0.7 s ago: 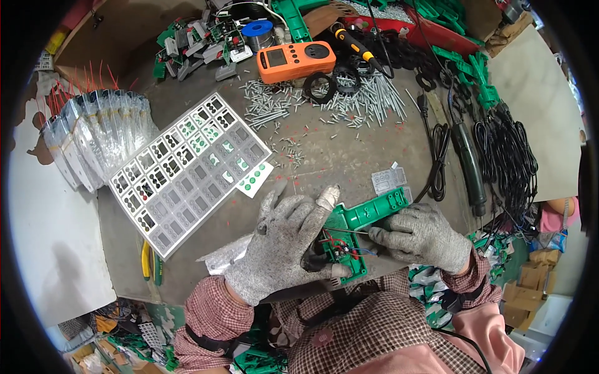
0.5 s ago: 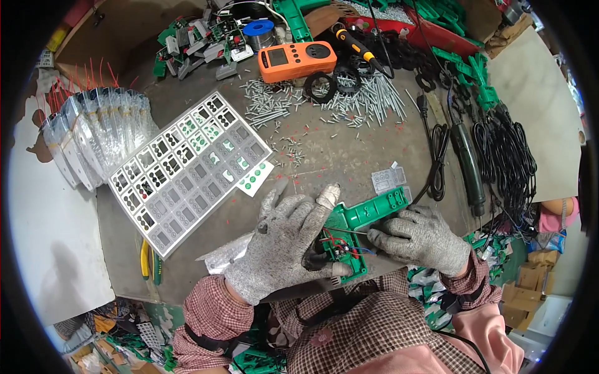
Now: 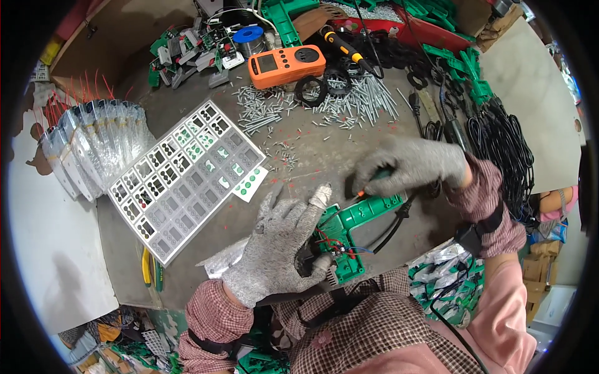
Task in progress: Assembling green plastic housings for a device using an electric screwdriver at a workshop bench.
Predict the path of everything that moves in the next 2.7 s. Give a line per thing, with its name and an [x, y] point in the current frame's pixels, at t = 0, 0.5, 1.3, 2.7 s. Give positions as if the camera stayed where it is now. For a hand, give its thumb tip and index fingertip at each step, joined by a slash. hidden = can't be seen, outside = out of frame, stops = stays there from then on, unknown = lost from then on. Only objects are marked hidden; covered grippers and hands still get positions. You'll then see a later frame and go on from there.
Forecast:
small screwdriver with green and orange handle: [363, 193] [362, 193] [365, 222] [356, 117]
left hand: [329, 258]/[323, 186] [327, 258]/[320, 186] [322, 262]/[337, 211] [316, 269]/[343, 250]
right hand: [371, 192]/[360, 191] [371, 193]/[355, 195] [382, 221]/[384, 212] [410, 226]/[404, 206]

